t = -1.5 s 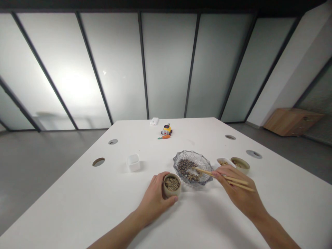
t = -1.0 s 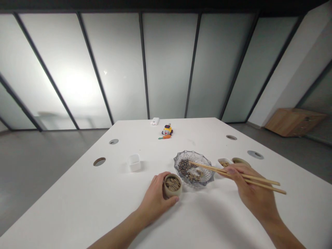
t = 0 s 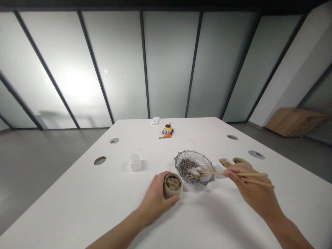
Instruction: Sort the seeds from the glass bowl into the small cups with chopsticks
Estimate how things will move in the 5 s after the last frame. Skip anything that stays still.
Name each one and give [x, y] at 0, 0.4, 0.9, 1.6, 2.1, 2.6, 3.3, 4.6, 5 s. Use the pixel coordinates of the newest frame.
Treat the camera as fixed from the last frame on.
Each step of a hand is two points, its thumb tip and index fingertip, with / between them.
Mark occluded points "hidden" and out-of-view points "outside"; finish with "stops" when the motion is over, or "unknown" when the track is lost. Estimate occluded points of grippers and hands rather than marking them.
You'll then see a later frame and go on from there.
pair of wooden chopsticks: [235, 176] [232, 176] [234, 176] [238, 176] [245, 182] [225, 180] [226, 179] [224, 178] [224, 178]
right hand: [226, 171]/[224, 174] [221, 174]/[221, 177] [223, 172]/[222, 174] [230, 168]/[225, 172] [233, 172]/[228, 176] [215, 174]/[213, 178] stops

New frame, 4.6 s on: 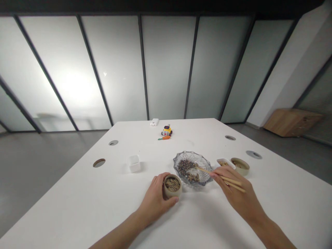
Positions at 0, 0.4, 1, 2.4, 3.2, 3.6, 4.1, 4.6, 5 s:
pair of wooden chopsticks: [220, 178] [220, 178] [224, 180] [227, 180] [226, 181] [225, 181] [230, 178] [232, 177] [225, 180]
right hand: [212, 174]/[211, 177] [212, 175]/[211, 177] [222, 171]/[217, 178] [218, 174]/[217, 178] unknown

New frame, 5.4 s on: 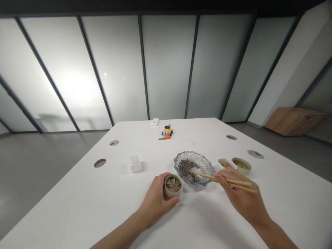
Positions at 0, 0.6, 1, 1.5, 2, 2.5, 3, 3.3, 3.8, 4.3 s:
pair of wooden chopsticks: [225, 181] [229, 183] [226, 182] [224, 185] [221, 185] [227, 182] [229, 195] [230, 181] [225, 180] [224, 180]
right hand: [216, 175]/[214, 179] [228, 173]/[220, 180] [217, 176]/[216, 180] [213, 179]/[212, 184] [210, 182]/[211, 187] [218, 176]/[216, 180] [220, 184]/[216, 191] [223, 175]/[221, 179] [217, 173]/[216, 179] [217, 173]/[216, 180]

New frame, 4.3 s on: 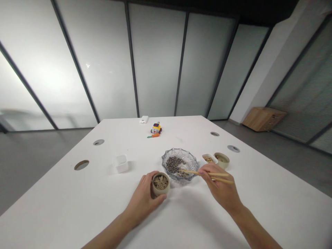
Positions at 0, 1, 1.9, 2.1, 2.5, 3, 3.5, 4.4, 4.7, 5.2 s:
pair of wooden chopsticks: [206, 175] [205, 180] [213, 174] [202, 171] [205, 173] [209, 173] [211, 169] [225, 170] [210, 166] [214, 168]
left hand: [161, 196]/[160, 175] [161, 197]/[161, 175] [161, 198]/[159, 175] [162, 197]/[159, 174] [165, 196]/[162, 178] [210, 246]/outside [194, 223]/[182, 226] [196, 229]/[186, 232] [196, 225]/[184, 228] [195, 227]/[186, 229]
right hand: [200, 169]/[199, 175] [196, 176]/[196, 182] [205, 168]/[202, 173] [194, 167]/[194, 171] [199, 167]/[199, 176] [202, 167]/[201, 175] [206, 163]/[204, 169] [219, 162]/[215, 170] [204, 160]/[204, 168] [206, 163]/[205, 168]

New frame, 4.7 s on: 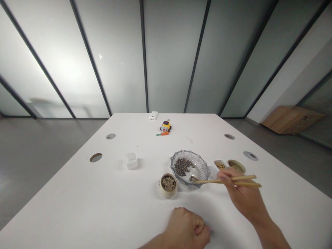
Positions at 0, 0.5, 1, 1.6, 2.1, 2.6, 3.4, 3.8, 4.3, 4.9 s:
pair of wooden chopsticks: [226, 181] [231, 184] [224, 187] [222, 189] [220, 190] [225, 197] [226, 189] [229, 188] [226, 190] [242, 204]
left hand: [203, 234]/[191, 235] [202, 235]/[193, 237] [203, 237]/[194, 239] [206, 238]/[198, 245] [205, 238]/[196, 244] [206, 241]/[202, 245] [206, 240]/[199, 247] [206, 240]/[198, 246] [207, 240]/[200, 247] [208, 243]/[202, 245]
right hand: [220, 174]/[218, 180] [222, 178]/[220, 182] [216, 181]/[214, 184] [213, 183]/[211, 186] [212, 183]/[209, 187] [219, 190]/[214, 193] [218, 182]/[215, 186] [221, 182]/[217, 185] [218, 184]/[215, 188] [233, 194]/[224, 193]

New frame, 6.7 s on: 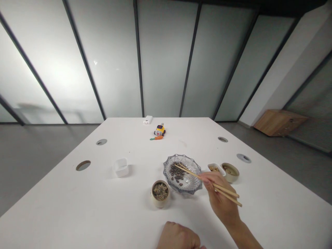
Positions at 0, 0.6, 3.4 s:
left hand: outside outside [196, 245]/[192, 248]

